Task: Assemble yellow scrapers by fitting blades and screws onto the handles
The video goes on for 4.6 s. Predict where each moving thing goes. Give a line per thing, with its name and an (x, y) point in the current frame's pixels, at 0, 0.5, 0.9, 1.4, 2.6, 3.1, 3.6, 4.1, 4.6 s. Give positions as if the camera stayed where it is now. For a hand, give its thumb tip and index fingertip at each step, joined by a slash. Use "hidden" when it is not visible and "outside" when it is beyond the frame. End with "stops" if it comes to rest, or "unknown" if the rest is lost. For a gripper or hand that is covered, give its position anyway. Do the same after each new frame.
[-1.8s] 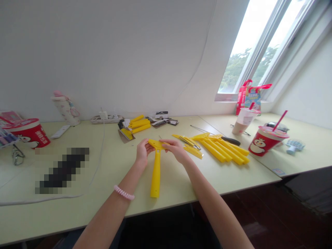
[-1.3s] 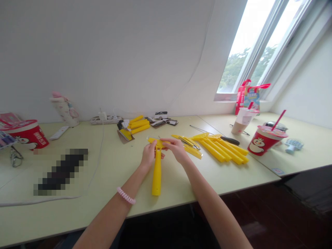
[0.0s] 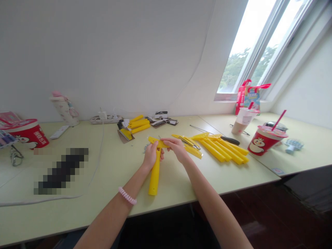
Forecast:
yellow scraper: (156, 166) (154, 164) (145, 157) (144, 158) (147, 161) (147, 161) (144, 158) (145, 161) (147, 163)
left hand: (158, 141)/(161, 147) (157, 141)/(159, 146) (141, 138)/(143, 141) (142, 138)/(144, 141) (151, 141)/(152, 144) (150, 141)/(151, 144) (142, 138)/(145, 142) (146, 139)/(148, 143) (155, 142)/(155, 147)
right hand: (165, 141)/(161, 140) (166, 141)/(163, 143) (159, 148)/(157, 150) (150, 148)/(149, 150) (157, 141)/(157, 142) (158, 140)/(157, 140) (150, 151)/(148, 152) (154, 152)/(152, 153) (164, 140)/(163, 141)

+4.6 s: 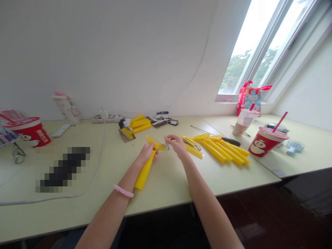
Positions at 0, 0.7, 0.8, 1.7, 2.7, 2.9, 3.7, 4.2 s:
yellow scraper: (148, 163) (152, 168) (152, 168) (153, 168) (159, 158) (162, 156) (168, 149) (165, 144)
small thin screwdriver: (167, 142) (161, 140) (161, 140) (159, 140) (160, 139) (160, 140) (160, 139) hidden
left hand: (156, 142)/(157, 147) (164, 150)/(164, 154) (165, 151)/(164, 154) (165, 150)/(165, 153) (167, 161)/(169, 146) (164, 162)/(172, 154) unknown
right hand: (166, 140)/(165, 141) (160, 146)/(161, 143) (161, 146)/(162, 143) (163, 144)/(162, 143) (166, 145)/(170, 148) (167, 145)/(170, 147) (168, 143)/(168, 145) (170, 139)/(167, 139)

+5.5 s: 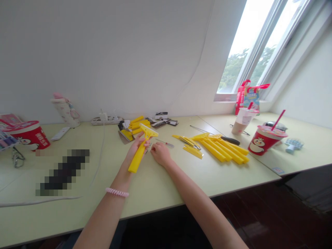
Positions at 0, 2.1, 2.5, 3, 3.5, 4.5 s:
small thin screwdriver: (165, 143) (171, 137) (168, 135) (168, 136) (167, 136) (169, 140)
right hand: (153, 150)/(152, 151) (176, 137)/(174, 137) (176, 135)/(172, 134) (176, 135)/(172, 134) (174, 135)/(171, 133) (174, 133)/(173, 137)

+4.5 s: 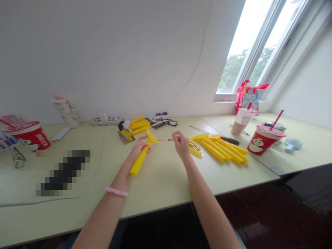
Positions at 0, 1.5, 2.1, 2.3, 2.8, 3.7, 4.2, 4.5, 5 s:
small thin screwdriver: (168, 140) (168, 140) (168, 141) (168, 140) (169, 142) (168, 140) (168, 141) (168, 142) (185, 127)
left hand: (150, 144)/(148, 137) (149, 143)/(148, 136) (150, 145)/(149, 138) (150, 145)/(149, 138) (150, 145)/(150, 138) (148, 144)/(147, 136) (150, 146)/(150, 138) (149, 147)/(150, 140) (140, 140)/(140, 133)
right hand: (174, 133)/(172, 137) (173, 135)/(173, 139) (171, 137)/(172, 139) (172, 138)/(172, 139) (173, 137)/(172, 139) (170, 139)/(172, 138) (170, 137)/(173, 140) (169, 139)/(173, 143) (186, 129)/(180, 129)

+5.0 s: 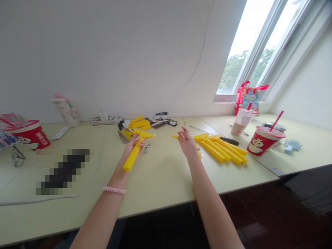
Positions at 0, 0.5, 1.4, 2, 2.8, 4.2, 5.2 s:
yellow scraper: (136, 150) (136, 150) (137, 151) (148, 157) (148, 159) (147, 156) (147, 159)
small thin screwdriver: (185, 127) (164, 136) (167, 134) (169, 132) (168, 133) (166, 136) (168, 138)
left hand: (140, 139)/(140, 133) (140, 139)/(140, 132) (141, 140)/(140, 133) (155, 148)/(158, 142) (157, 151)/(160, 144) (153, 147)/(154, 140) (155, 150)/(158, 144)
right hand: (185, 129)/(180, 129) (158, 142)/(160, 142) (147, 150)/(146, 151) (161, 139)/(161, 139) (160, 143)/(161, 142) (170, 132)/(169, 135) (175, 134)/(169, 133)

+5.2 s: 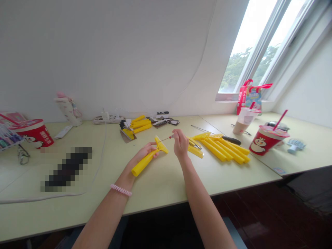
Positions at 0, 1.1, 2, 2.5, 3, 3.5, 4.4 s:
yellow scraper: (149, 158) (148, 158) (149, 158) (149, 157) (151, 155) (159, 152) (159, 156)
left hand: (157, 149)/(160, 143) (156, 148)/(159, 142) (156, 149)/(159, 143) (157, 149)/(160, 143) (159, 147)/(161, 140) (164, 146)/(166, 141) (163, 149)/(164, 144)
right hand: (176, 133)/(171, 133) (178, 133)/(173, 133) (177, 132)/(174, 133) (178, 133)/(174, 133) (182, 132)/(174, 132) (179, 129)/(179, 131) (184, 132)/(179, 134)

